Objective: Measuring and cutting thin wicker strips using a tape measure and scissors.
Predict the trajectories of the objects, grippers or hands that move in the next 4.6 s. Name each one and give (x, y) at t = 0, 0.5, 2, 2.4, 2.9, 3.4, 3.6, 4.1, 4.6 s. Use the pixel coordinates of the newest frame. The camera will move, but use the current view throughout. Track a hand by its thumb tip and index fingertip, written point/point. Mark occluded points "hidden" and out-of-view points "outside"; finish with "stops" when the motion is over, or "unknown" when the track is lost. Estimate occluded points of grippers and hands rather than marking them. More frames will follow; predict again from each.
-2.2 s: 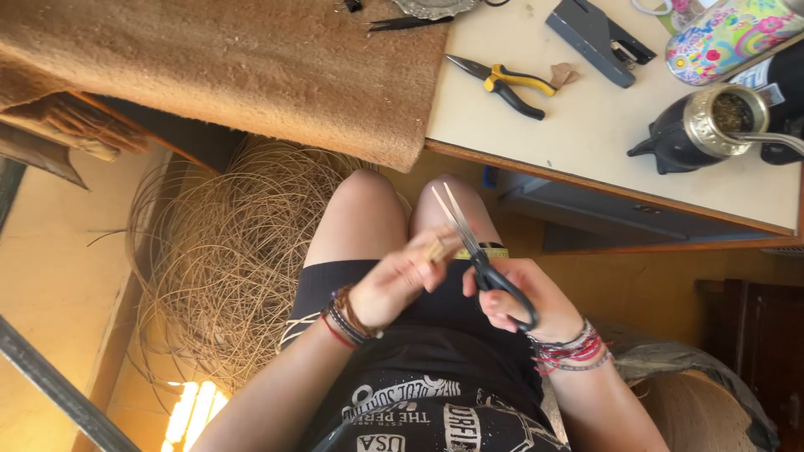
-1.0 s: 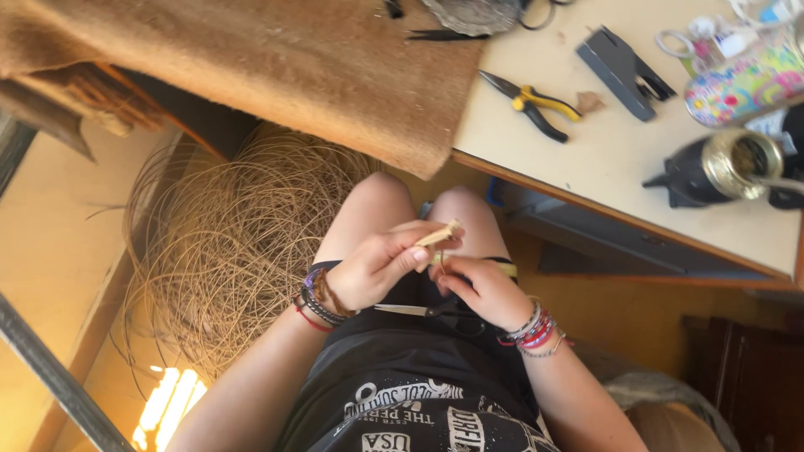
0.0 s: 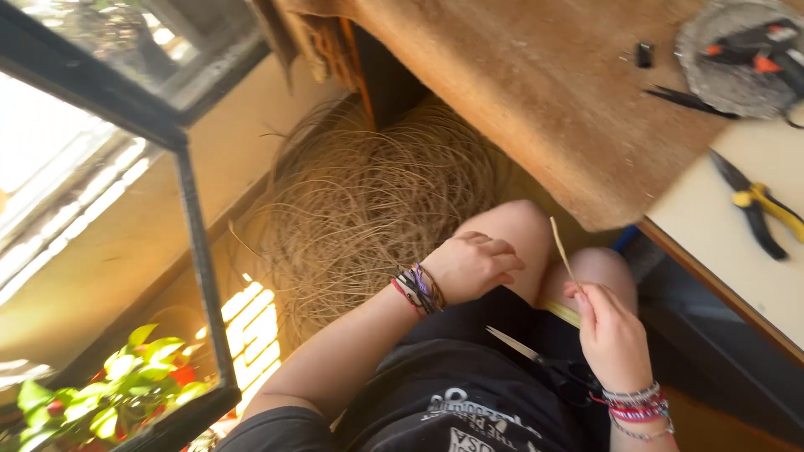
yellow tape measure: (563, 313) (573, 322) (525, 321) (491, 294) (499, 293) (517, 297) (529, 300) (532, 318) (522, 305)
long thin wicker strip: (563, 255) (579, 294) (545, 289) (495, 290) (492, 282) (504, 283) (519, 290) (474, 329) (459, 284)
left hand: (512, 280)/(521, 268) (555, 321)/(566, 302) (505, 326)/(503, 301) (479, 297)/(474, 270) (494, 296)/(493, 273) (495, 277)/(495, 264) (469, 248)/(465, 240) (485, 261)/(484, 214) (553, 357)/(542, 344)
right hand: (579, 297)/(568, 294) (597, 332)/(596, 329) (573, 338)/(569, 334) (534, 329)/(531, 325) (524, 322)/(524, 322) (543, 323)/(544, 307) (590, 353)/(583, 351) (591, 377)/(587, 374) (563, 359)/(558, 355)

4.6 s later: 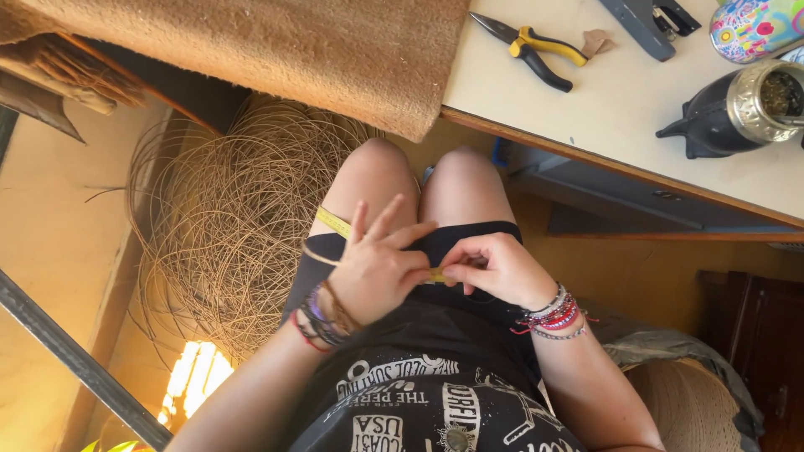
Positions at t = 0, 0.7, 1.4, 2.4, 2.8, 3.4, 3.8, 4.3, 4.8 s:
yellow tape measure: (377, 249) (415, 268) (439, 269) (459, 263) (450, 267) (447, 258) (436, 259) stops
long thin wicker strip: (320, 257) (413, 273) (436, 267) (453, 260) (445, 262) (470, 249) (478, 249) (465, 222) (427, 288)
left hand: (435, 278)/(424, 271) (401, 255)/(402, 232) (343, 255)/(330, 262) (383, 252)/(370, 256) (365, 254)/(350, 260) (401, 254)/(388, 251) (492, 259)/(483, 242) (460, 224)/(479, 240) (452, 234)/(447, 214)
right hand: (446, 275)/(441, 273) (497, 279)/(494, 279) (543, 286)/(541, 285) (546, 277)/(539, 275) (541, 279)/(535, 276) (556, 268)/(553, 262) (507, 255)/(505, 252) (484, 234)/(459, 235) (484, 233)/(453, 239)

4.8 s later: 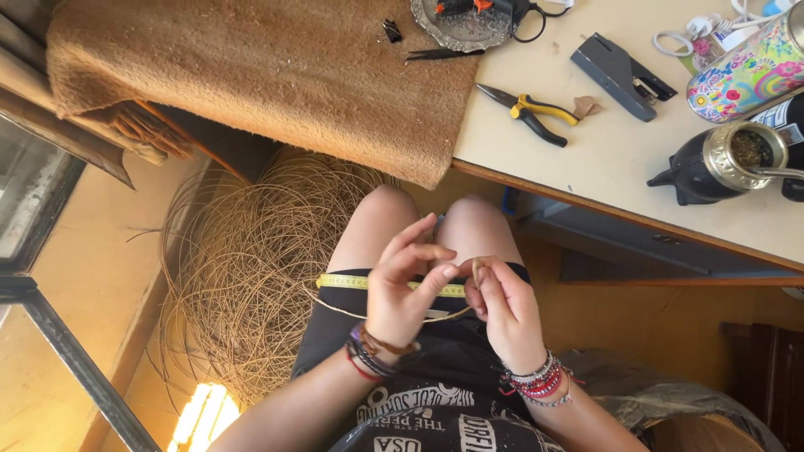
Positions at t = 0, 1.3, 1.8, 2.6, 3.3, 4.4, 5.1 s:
yellow tape measure: (364, 282) (364, 282) (364, 282) (364, 282) (364, 282) (364, 282) (415, 286)
long thin wicker strip: (433, 319) (448, 273) (447, 269) (430, 265) (435, 270) (424, 256) (335, 228)
left hand: (455, 267)/(451, 249) (384, 206)/(328, 161) (379, 269)/(426, 259) (359, 257)/(346, 267) (389, 271)/(366, 270) (414, 256)/(402, 268) (369, 289)/(362, 278)
right hand: (485, 268)/(457, 274) (541, 307)/(532, 324) (582, 309)/(566, 313) (566, 298)/(555, 306) (544, 293)/(534, 298) (445, 260)/(439, 255) (437, 244)/(437, 242)

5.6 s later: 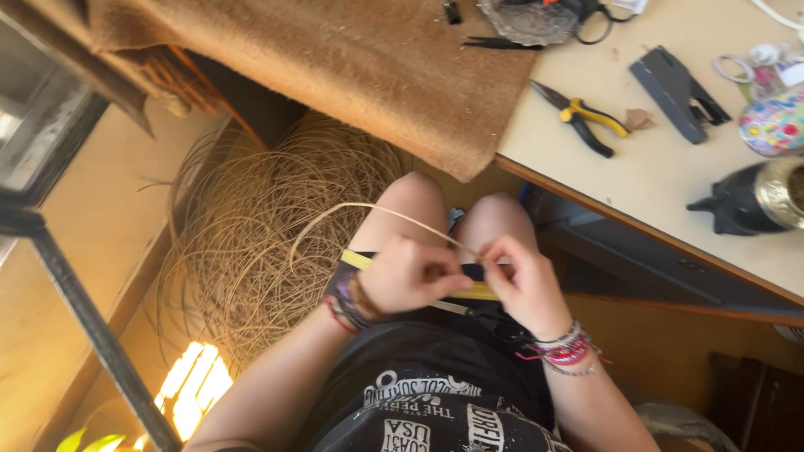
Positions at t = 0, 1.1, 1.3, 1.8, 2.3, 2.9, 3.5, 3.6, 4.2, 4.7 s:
yellow tape measure: (467, 290) (507, 288) (500, 274) (503, 273) (508, 269) (503, 259) (529, 271) (517, 277) (508, 273) (508, 272)
long thin wicker strip: (389, 212) (433, 215) (461, 204) (451, 199) (429, 217) (420, 187) (436, 215) (404, 205) (364, 211) (394, 210)
left hand: (468, 284)/(454, 283) (509, 289)/(503, 279) (461, 252)/(452, 250) (472, 264)/(461, 252) (511, 267)/(510, 264) (487, 227)/(486, 243) (435, 222)/(420, 204) (506, 268)/(508, 232) (457, 246)/(449, 243) (504, 281)/(499, 251)
right hand: (483, 264)/(483, 263) (531, 272)/(531, 271) (569, 279)/(571, 284) (551, 275)/(552, 279) (520, 261)/(519, 252) (532, 279)/(523, 276) (561, 290)/(554, 291) (536, 288)/(530, 289) (565, 298)/(557, 297) (531, 293)/(527, 290)

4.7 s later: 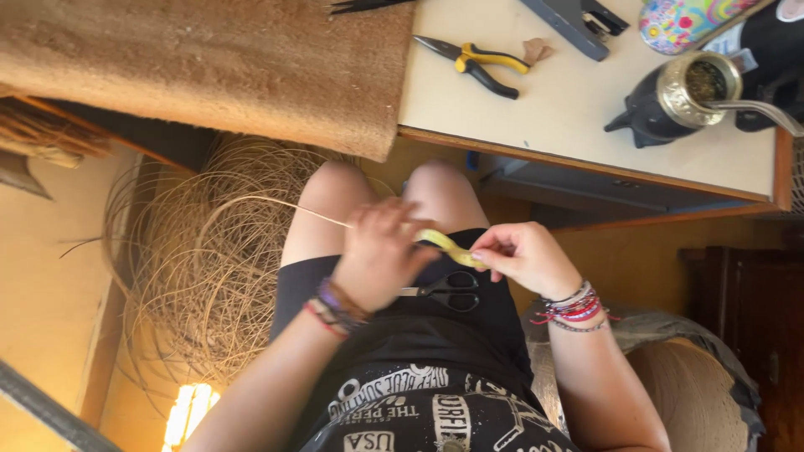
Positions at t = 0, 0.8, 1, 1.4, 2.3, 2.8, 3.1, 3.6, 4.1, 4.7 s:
black-handled scissors: (430, 291) (430, 291) (430, 291) (430, 291) (430, 291) (430, 291) (446, 287) (464, 272) (449, 275) (443, 291)
yellow tape measure: (445, 245) (436, 262) (435, 263) (419, 263) (416, 261) (448, 253) stops
long thin wicker strip: (314, 213) (314, 218) (314, 223) (306, 222) (298, 270) (310, 262) (327, 256) (320, 258) (324, 274) (294, 295)
left hand: (446, 254)/(433, 225) (430, 257)/(419, 257) (430, 258)/(418, 258) (423, 259)/(412, 259) (428, 259)/(416, 246) (421, 258)/(411, 262) (419, 230)/(421, 233) (423, 241)/(425, 243) (431, 253)/(433, 256) (427, 283)/(421, 307)
right hand: (476, 258)/(472, 256) (464, 263)/(455, 260) (462, 265)/(455, 262) (457, 267)/(450, 264) (441, 254)/(435, 247) (468, 298)/(457, 278) (473, 305)/(464, 280) (459, 311)/(447, 268) (441, 319)/(443, 282) (453, 314)/(452, 301)

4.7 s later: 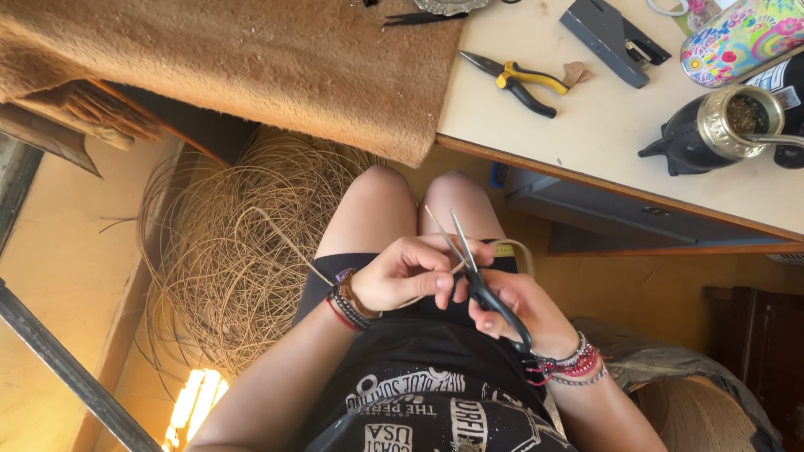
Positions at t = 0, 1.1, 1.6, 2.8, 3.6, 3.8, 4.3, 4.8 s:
black-handled scissors: (477, 281) (438, 296) stops
long thin wicker strip: (324, 279) (292, 241) (350, 238) (424, 248) (423, 252) (380, 287) (418, 208) (436, 249)
left hand: (453, 281)/(443, 305) (449, 226)/(446, 219) (468, 229)/(472, 219) (341, 181)/(266, 139) (367, 254)/(348, 210) (498, 309)/(487, 255) (338, 215)/(328, 228) (400, 229)/(410, 203)
right hand: (473, 316)/(472, 304) (503, 230)/(484, 235) (478, 246)/(466, 257) (538, 279)/(532, 288) (577, 278)/(566, 276) (503, 290)/(505, 294) (596, 268)/(585, 271) (571, 267)/(561, 266)

